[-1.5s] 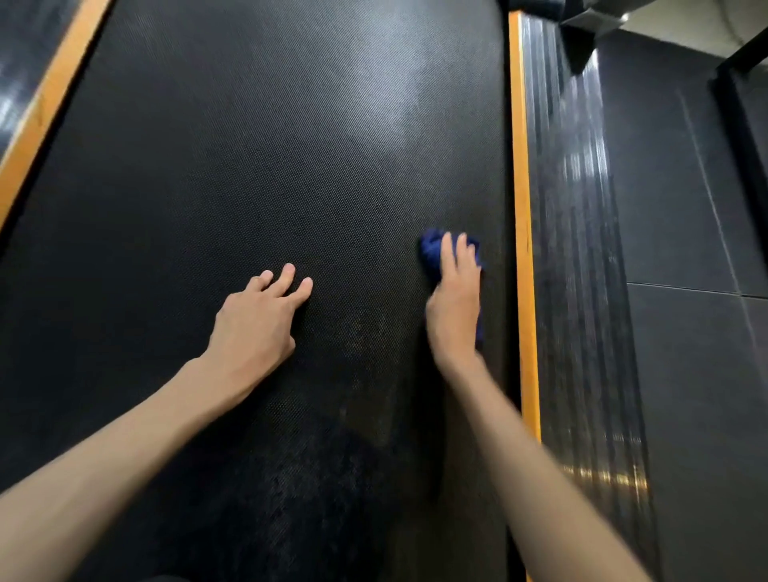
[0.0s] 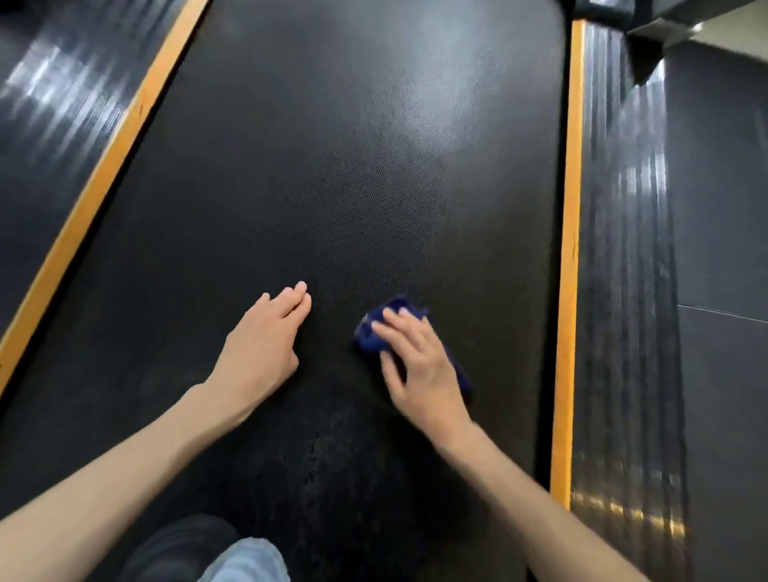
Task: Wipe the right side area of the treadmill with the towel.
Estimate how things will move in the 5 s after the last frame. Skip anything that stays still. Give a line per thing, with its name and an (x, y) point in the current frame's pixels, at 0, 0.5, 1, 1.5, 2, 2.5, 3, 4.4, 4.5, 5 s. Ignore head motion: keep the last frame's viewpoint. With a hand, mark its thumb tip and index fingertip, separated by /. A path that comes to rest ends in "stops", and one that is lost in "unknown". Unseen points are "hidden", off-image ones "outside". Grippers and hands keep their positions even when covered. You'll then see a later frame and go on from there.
dark blue towel: (394, 332) (431, 255) (426, 251) (391, 335) (385, 409) (493, 219) (470, 359) (234, 334) (231, 291) (164, 275)
left hand: (261, 358)/(293, 307) (264, 370)/(290, 317) (286, 332)/(309, 283) (286, 335)/(306, 286) (275, 357)/(294, 309) (287, 339)/(312, 283) (262, 367)/(290, 313) (81, 511)/(102, 450) (77, 511)/(99, 446) (24, 543)/(23, 478)
right hand: (385, 353)/(379, 323) (416, 256)/(421, 249) (420, 251)/(425, 247) (385, 340)/(387, 330) (392, 437)/(361, 402) (496, 238)/(492, 203) (474, 385)/(472, 340) (252, 346)/(220, 314) (245, 310)/(227, 276) (186, 290)/(161, 265)

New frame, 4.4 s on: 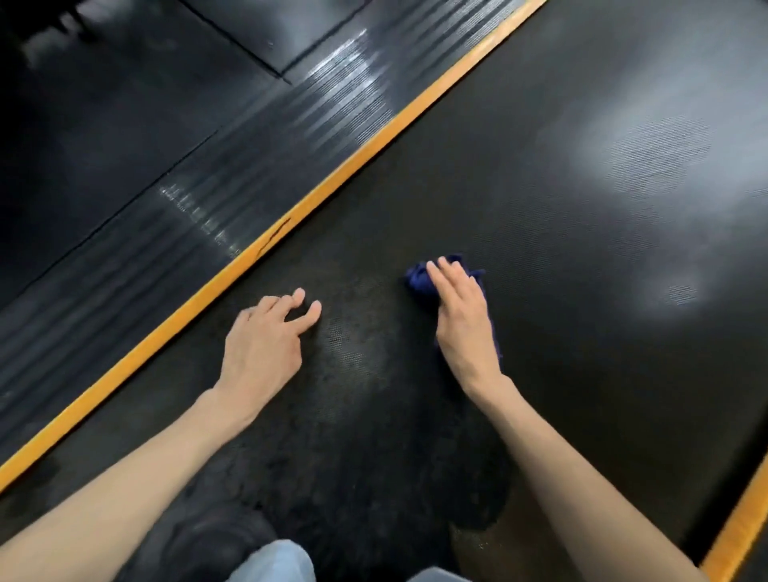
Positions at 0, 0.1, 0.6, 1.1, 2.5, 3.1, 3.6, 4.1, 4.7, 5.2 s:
dark blue towel: (439, 283) (452, 248) (409, 209) (374, 227) (322, 254) (305, 300) (438, 247) (472, 266) (463, 275) (387, 320)
left hand: (279, 349)/(308, 315) (279, 348)/(311, 311) (245, 348)/(262, 304) (236, 353)/(242, 304) (230, 360)/(239, 298) (230, 356)/(239, 297) (235, 356)/(242, 301) (233, 352)/(243, 304) (237, 361)/(242, 312) (234, 367)/(241, 309)
right hand: (448, 300)/(437, 262) (456, 269)/(455, 235) (418, 230)/(410, 201) (390, 254)/(376, 212) (326, 284)/(308, 234) (314, 325)/(296, 285) (430, 269)/(439, 237) (472, 284)/(474, 256) (467, 296)/(467, 268) (400, 340)/(386, 309)

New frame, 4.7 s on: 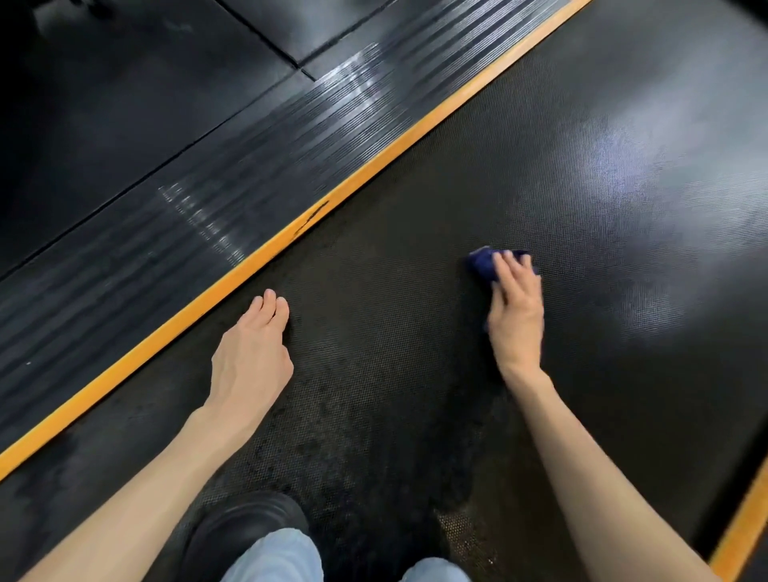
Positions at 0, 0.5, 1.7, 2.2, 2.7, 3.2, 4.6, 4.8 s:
dark blue towel: (497, 268) (422, 307) (522, 363) (445, 410) (415, 429) (472, 408) (554, 336) (459, 430)
left hand: (272, 341)/(278, 292) (269, 346)/(277, 288) (345, 363)/(358, 329) (342, 366)/(356, 331) stops
right hand: (500, 288)/(500, 261) (434, 328)/(422, 296) (539, 395)/(523, 353) (439, 426)/(430, 409) (395, 445)/(386, 428) (460, 423)/(456, 402) (547, 349)/(546, 328) (454, 449)/(432, 426)

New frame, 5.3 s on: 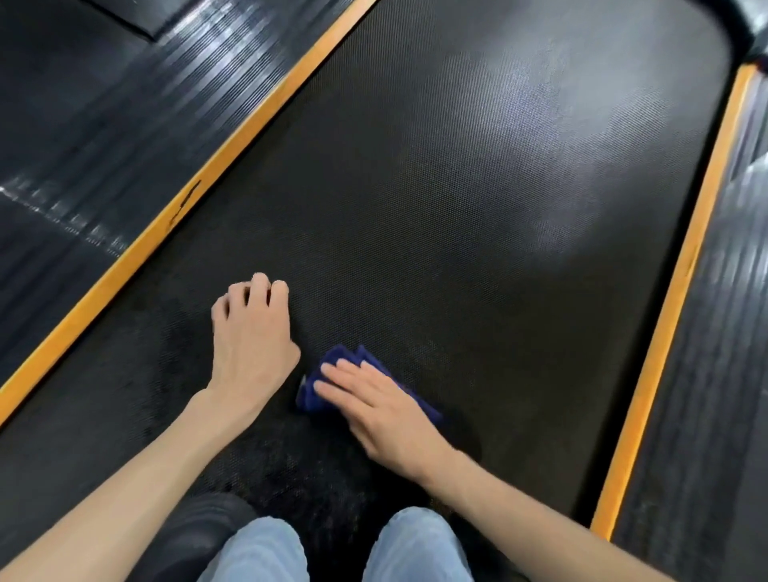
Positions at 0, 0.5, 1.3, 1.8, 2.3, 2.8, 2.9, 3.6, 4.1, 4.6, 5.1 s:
dark blue towel: (346, 383) (403, 362) (453, 330) (402, 405) (386, 405) (499, 298) (454, 355) (474, 435) (492, 385) (542, 280) (603, 233)
left hand: (265, 343)/(270, 306) (320, 318)/(352, 285) (322, 331)/(348, 300) (325, 332)/(349, 306) (327, 335)/(352, 307) (372, 346)/(404, 309) (367, 359)/(400, 319) (364, 361)/(396, 322) (358, 354)/(394, 320) (370, 343)/(400, 320) (357, 351)/(399, 319)
right hand: (348, 408)/(320, 380) (396, 384)/(384, 357) (463, 346)/(448, 324) (408, 421)/(381, 403) (388, 427)/(359, 402) (502, 321)/(499, 290) (459, 383)/(443, 347) (488, 449)/(450, 433) (504, 411)/(480, 377) (545, 294)/(543, 263) (591, 239)/(594, 225)

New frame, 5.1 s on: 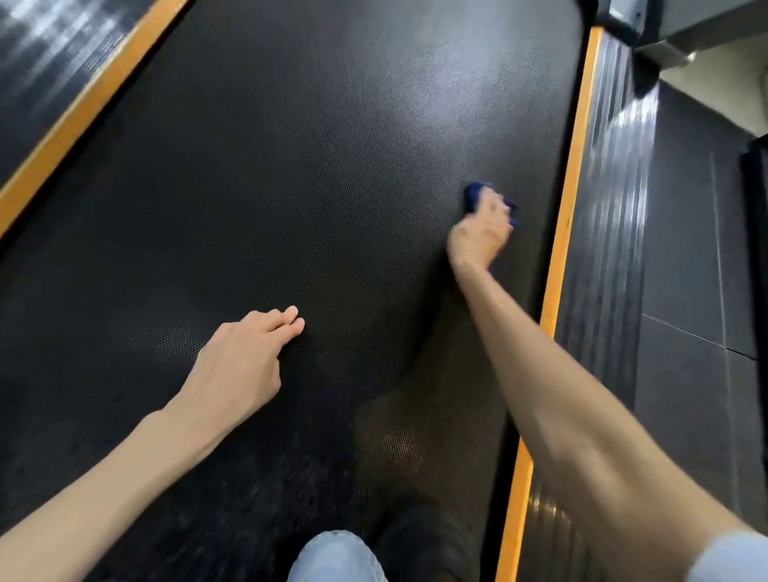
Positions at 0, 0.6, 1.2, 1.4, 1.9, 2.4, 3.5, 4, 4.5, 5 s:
dark blue towel: (488, 204) (513, 201) (508, 244) (469, 270) (497, 264) (321, 234) (369, 276) (204, 341) (80, 386) (32, 355)
left hand: (250, 373)/(292, 328) (236, 382)/(290, 330) (240, 381)/(290, 328) (246, 380)/(294, 330) (233, 361)/(285, 306) (74, 407)/(84, 341) (96, 437)/(59, 348) (38, 506)/outside (42, 530)/outside outside
right hand: (476, 212)/(481, 197) (498, 219)/(514, 195) (507, 274)/(514, 232) (465, 294)/(470, 253) (500, 292)/(501, 254) (330, 257)/(318, 222) (375, 294)/(368, 254) (234, 356)/(190, 332) (94, 396)/(65, 377) (71, 366)/(16, 345)

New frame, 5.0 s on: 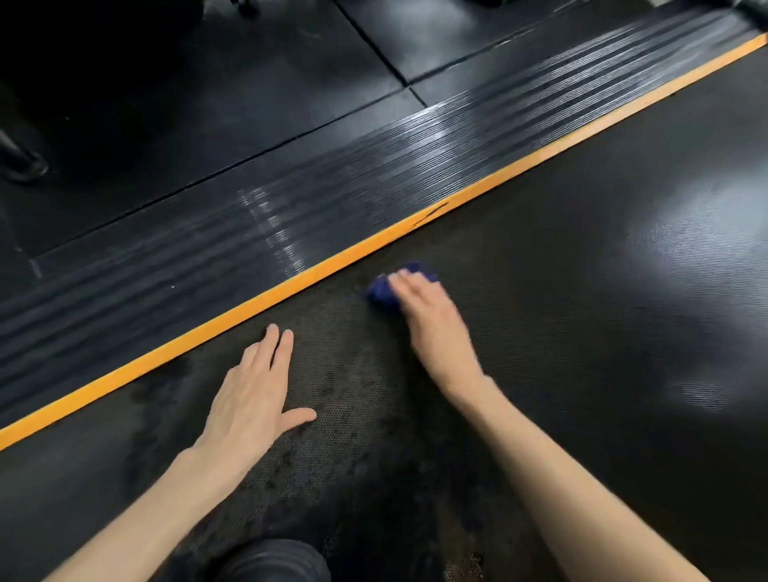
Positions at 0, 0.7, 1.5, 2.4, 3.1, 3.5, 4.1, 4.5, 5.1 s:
dark blue towel: (402, 290) (499, 250) (373, 372) (505, 283) (400, 422) (486, 278) (461, 252) (309, 319) (396, 273)
left hand: (323, 403)/(289, 318) (320, 405)/(288, 319) (318, 404)/(286, 320) (317, 409)/(288, 324) (312, 405)/(286, 327) (269, 388)/(269, 339) (240, 394)/(241, 342) (199, 423)/(213, 375) (245, 390)/(261, 363)
right hand: (414, 311)/(399, 279) (504, 275)/(510, 237) (360, 398)/(349, 364) (508, 303)/(504, 272) (398, 447)/(374, 417) (486, 295)/(487, 267) (461, 272)/(466, 240) (331, 341)/(306, 315) (414, 297)/(394, 268)

